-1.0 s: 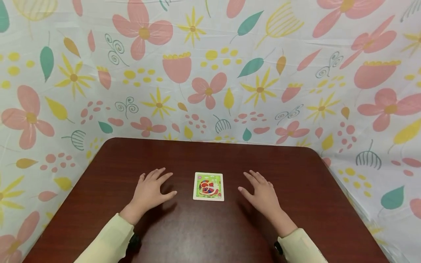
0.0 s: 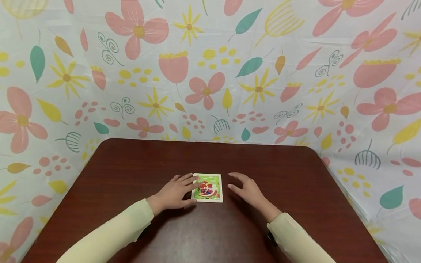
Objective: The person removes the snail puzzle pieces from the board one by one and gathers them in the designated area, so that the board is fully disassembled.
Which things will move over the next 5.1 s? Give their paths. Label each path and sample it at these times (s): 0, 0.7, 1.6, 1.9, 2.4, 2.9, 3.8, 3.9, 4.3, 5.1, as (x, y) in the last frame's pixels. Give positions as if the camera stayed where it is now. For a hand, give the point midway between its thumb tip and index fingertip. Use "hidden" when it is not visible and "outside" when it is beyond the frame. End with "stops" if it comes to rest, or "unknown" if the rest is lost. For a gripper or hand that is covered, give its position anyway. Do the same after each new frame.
left hand: (206, 193) (215, 195) stops
right hand: (236, 180) (228, 180) (226, 180) (225, 181) (225, 181) (225, 178) (227, 178) (227, 178) (226, 178) (222, 178)

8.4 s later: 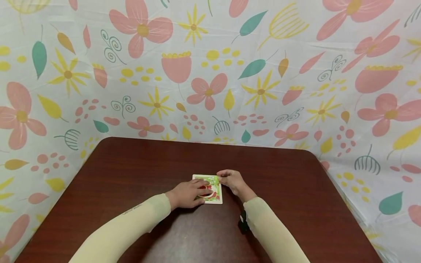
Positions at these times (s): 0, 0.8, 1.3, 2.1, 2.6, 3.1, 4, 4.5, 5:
green corner puzzle piece: (216, 179) (216, 179) (221, 176) (240, 179) (254, 176) (267, 181) (271, 182) stops
right hand: (224, 176) (224, 176) (231, 171) (249, 175) (263, 172) (276, 177) (280, 179) stops

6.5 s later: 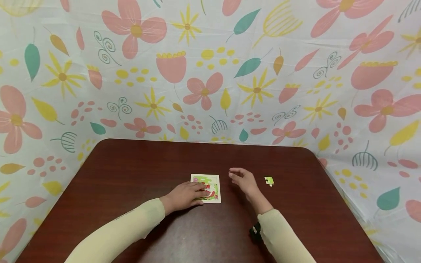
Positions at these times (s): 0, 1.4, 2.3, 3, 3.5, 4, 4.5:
right hand: (237, 172) (218, 177) (215, 177) stops

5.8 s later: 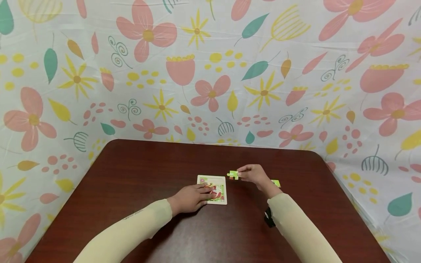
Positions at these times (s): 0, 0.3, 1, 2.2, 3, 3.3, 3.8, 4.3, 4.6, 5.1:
green edge puzzle piece: (234, 175) (241, 176) (256, 180) (260, 182) stops
right hand: (244, 173) (252, 174) (266, 179) (270, 181) (269, 180) (269, 180) (267, 173) (248, 175) (232, 177) (217, 175)

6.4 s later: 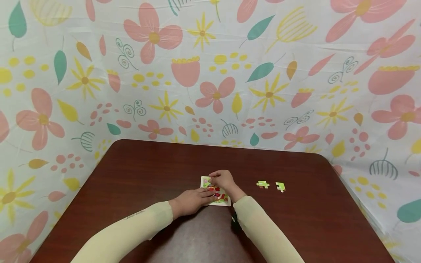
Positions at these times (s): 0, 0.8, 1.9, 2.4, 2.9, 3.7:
pink and green corner puzzle piece: (207, 181) (207, 181) (210, 178) (223, 176) (237, 176) (240, 182)
right hand: (216, 179) (217, 179) (220, 176) (233, 173) (247, 173) (250, 180)

